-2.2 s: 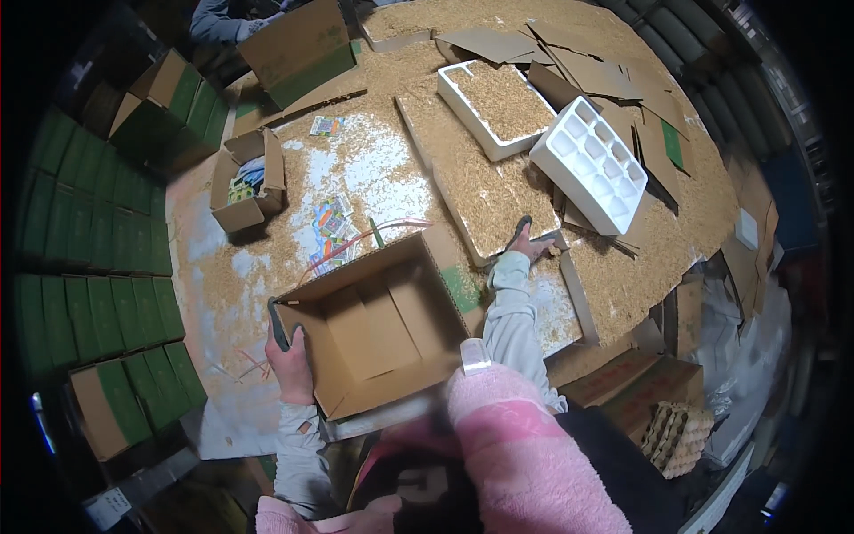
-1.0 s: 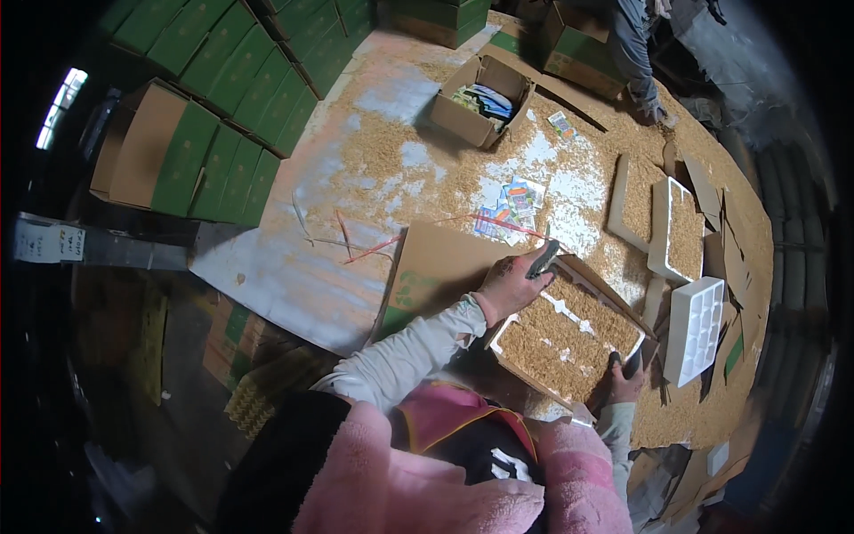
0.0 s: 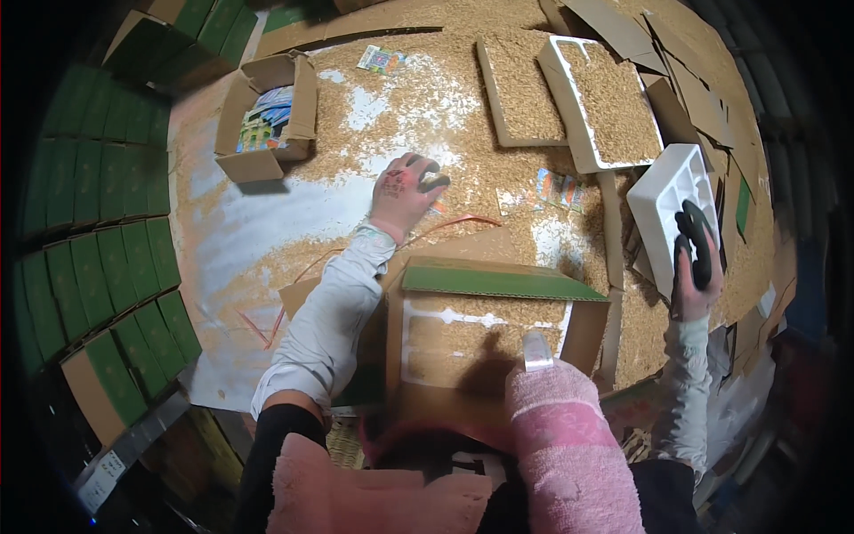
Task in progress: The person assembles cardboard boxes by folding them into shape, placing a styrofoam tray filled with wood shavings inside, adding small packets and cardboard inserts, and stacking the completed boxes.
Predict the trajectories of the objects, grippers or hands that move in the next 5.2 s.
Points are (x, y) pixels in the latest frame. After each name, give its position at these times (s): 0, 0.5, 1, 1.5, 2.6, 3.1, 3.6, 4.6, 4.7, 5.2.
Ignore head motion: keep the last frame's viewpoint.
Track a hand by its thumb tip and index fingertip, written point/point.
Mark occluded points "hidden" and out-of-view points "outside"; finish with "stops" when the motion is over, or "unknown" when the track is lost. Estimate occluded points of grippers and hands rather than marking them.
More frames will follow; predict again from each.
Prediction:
green and brown cardboard box: (494, 340) (494, 340) (494, 340) (494, 340) (164, 367) (85, 393) (79, 396) stops
green and brown cardboard box: (374, 314) (374, 314) (374, 314) (374, 314) (374, 314) (374, 314) (374, 314) (438, 371) (461, 377) (483, 308)
empty white foam tray: (671, 214) (661, 218) (681, 233) stops
small colorful packet: hidden (435, 182) (558, 278) hidden hidden hidden hidden hidden hidden hidden
brown cardboard insert sheet: hidden hidden (737, 72) (491, 352) (175, 343) hidden hidden hidden hidden hidden
left hand: (433, 184)/(419, 166) (411, 186)/(413, 175) (484, 269)/(496, 229) (459, 391)/(475, 370) (150, 454)/(138, 439) (110, 406)/(104, 397) (175, 391)/(159, 389) (339, 358)/(360, 313) (399, 395)/(423, 359) (515, 364)/(558, 352)
right hand: (684, 254)/(693, 218) (683, 162)/(693, 136) (797, 166)/(795, 145) (563, 344)/(569, 320) (240, 402)/(223, 355) (95, 351)/(84, 315) (159, 375)/(146, 335) (527, 347)/(524, 328) (535, 346)/(529, 332) (512, 347)/(497, 341)

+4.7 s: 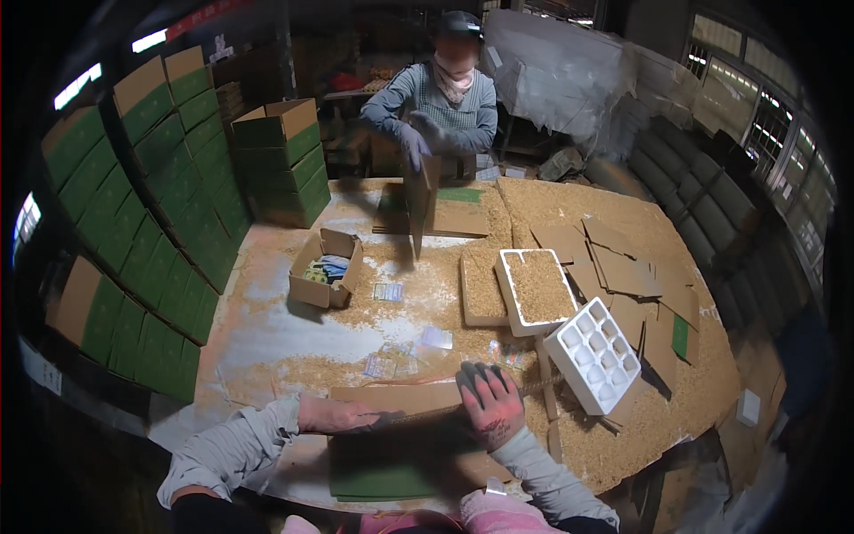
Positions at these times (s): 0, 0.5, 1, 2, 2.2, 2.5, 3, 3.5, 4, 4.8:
green and brown cardboard box: (420, 430) (444, 415) (439, 400) (400, 419) (410, 423) (408, 411) (402, 460) (490, 418) (483, 422) (483, 422)
foam tray of wood shavings: hidden hidden (594, 457) (594, 457) (580, 472) (580, 467) (454, 391) (479, 423) stops
small colorful packet: hidden hidden hidden hidden hidden hidden hidden hidden (411, 379) (412, 313)
left hand: (376, 427)/(398, 410) (461, 435)/(493, 428) (434, 314)/(446, 292) (354, 389)/(350, 360) (369, 388)/(365, 359) (364, 384)/(361, 354) (429, 386)/(428, 362) (426, 390)/(424, 368) (390, 355)/(387, 342) (418, 319)/(420, 312)
right hand: (470, 403)/(464, 384) (465, 452)/(453, 449) (477, 420)/(524, 380) (596, 413)/(610, 402) (604, 495)/(606, 494) (606, 500)/(617, 500) (538, 429)/(534, 416) (544, 431)/(558, 413) (595, 391)/(601, 368) (549, 340)/(558, 322)

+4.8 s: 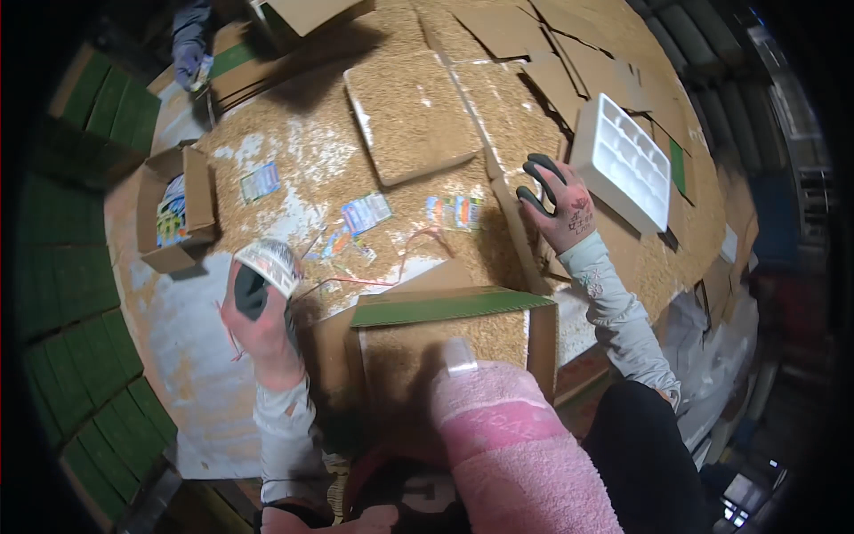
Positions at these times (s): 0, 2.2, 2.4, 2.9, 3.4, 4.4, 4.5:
green and brown cardboard box: (447, 360) (85, 477) hidden hidden hidden hidden hidden
green and brown cardboard box: (334, 360) (334, 360) (334, 360) (334, 360) (397, 376) (425, 339) (427, 335)
left hand: (284, 272)/(284, 252) (119, 524)/(114, 518) unknown
right hand: (523, 198)/(534, 167) (130, 481)/(117, 456) unknown

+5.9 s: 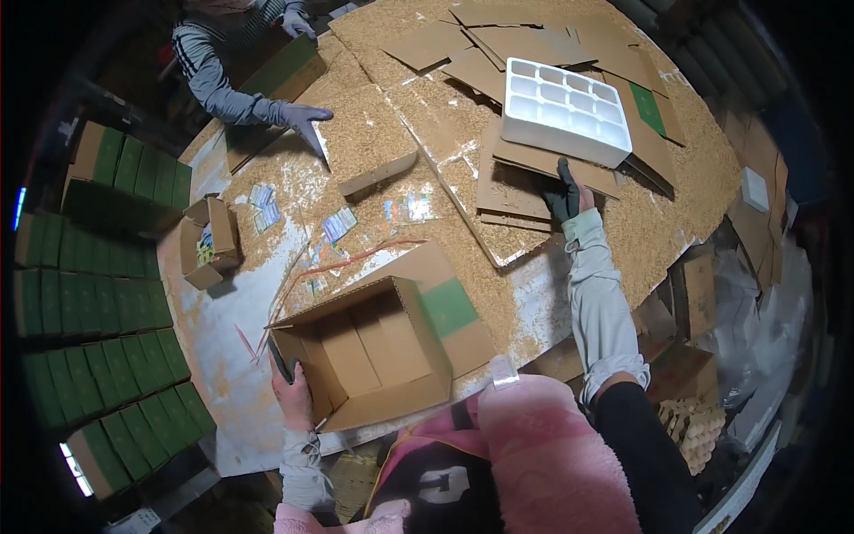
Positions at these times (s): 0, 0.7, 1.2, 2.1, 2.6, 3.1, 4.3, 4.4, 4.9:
green and brown cardboard box: (360, 354) (364, 352) (448, 338) stops
foam tray of wood shavings: (487, 214) (487, 201) (348, 291) (417, 343) stops
small colorful packet: hidden hidden hidden (423, 212) (438, 166) (377, 323) (440, 353) stops
small colorful packet: (339, 224) (339, 224) (338, 224) (336, 224) (279, 233) (254, 295) (288, 331) stops
brown cardboard insert sheet: hidden hidden hidden hidden hidden (485, 207) (385, 249) (386, 253) (412, 316)
left hand: (297, 366)/(272, 343) (303, 363)/(278, 340) (345, 317)/(329, 300) (336, 234)/(324, 217) (292, 242)/(290, 234) (272, 305)/(267, 290) (308, 315)/(319, 289) (313, 320)/(323, 295) (410, 379)/(388, 321)
right hand: (571, 178)/(562, 174) (538, 220)/(559, 221) (430, 291)/(420, 276) (443, 236)/(449, 194) (452, 189)/(449, 186) (404, 332)/(404, 312) (475, 205)/(467, 189) (466, 218)/(465, 191) (415, 333)/(434, 252)

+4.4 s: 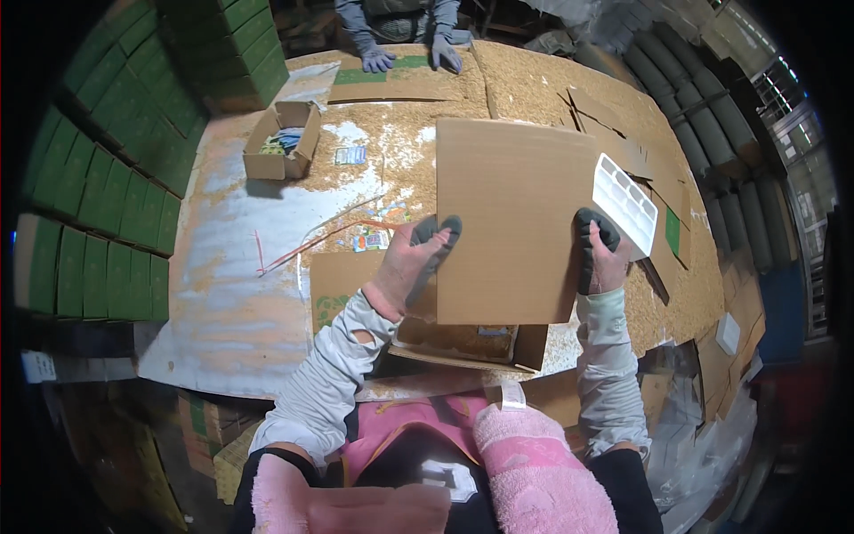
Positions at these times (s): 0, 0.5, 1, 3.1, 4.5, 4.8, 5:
green and brown cardboard box: (336, 287) (336, 287) (336, 287) (336, 287) (436, 317) (442, 296) (456, 300)
brown cardboard insert sheet: (512, 222) (500, 279) (369, 158) hidden hidden hidden hidden
brown cardboard insert sheet: hidden (520, 255) (593, 181) (520, 157) (520, 157) (520, 157) hidden
left hand: (452, 231)/(457, 220) (483, 325)/(486, 271) (294, 216)/(305, 202) unknown
right hand: (582, 226)/(584, 212) (507, 288)/(546, 239) (637, 193)/(629, 196) (88, 261)/(106, 247) (481, 281)/(489, 249) (486, 286)/(494, 245) (503, 273)/(502, 248)

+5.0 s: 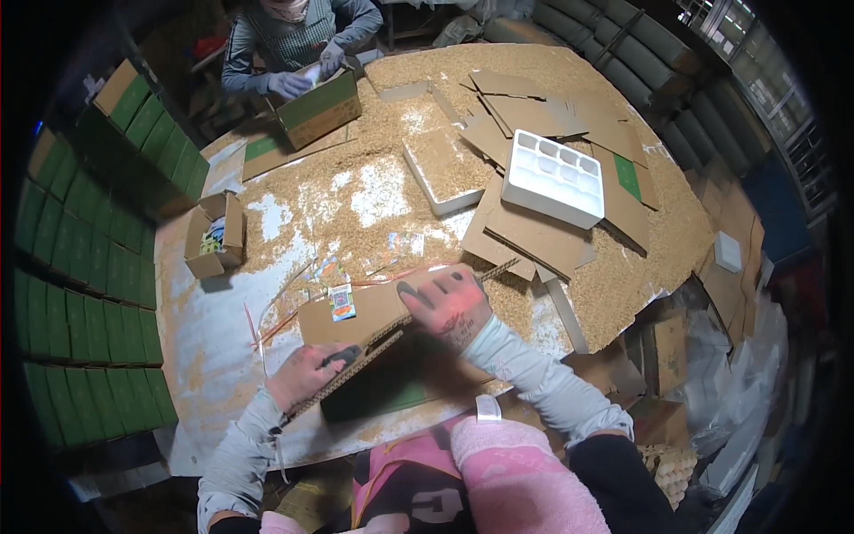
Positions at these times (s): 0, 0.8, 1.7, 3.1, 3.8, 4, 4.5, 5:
green and brown cardboard box: (394, 347) (402, 319) (397, 333) (387, 344) (449, 345) (466, 317) (444, 339) (444, 339)
foam tray of wood shavings: (607, 300) (607, 300) (607, 300) (564, 291) (436, 320) (440, 323) (446, 310) (446, 310)
small colorful packet: (342, 302) (342, 302) (342, 302) (342, 302) (342, 302) (342, 302) (312, 297) (456, 310)
left hand: (338, 361)/(349, 345) (424, 319)/(454, 302) (346, 406)/(336, 381) (325, 334)/(310, 314) (374, 307)/(360, 286) (377, 312)/(360, 295) (318, 317)/(310, 312) (428, 340)/(403, 309)
right hand: (425, 310)/(411, 289) (459, 355)/(445, 347) (473, 302)/(476, 300) (625, 310)/(610, 304) (513, 290)/(514, 274) (503, 306)/(514, 284) (491, 225)/(490, 214) (520, 175)/(528, 168)

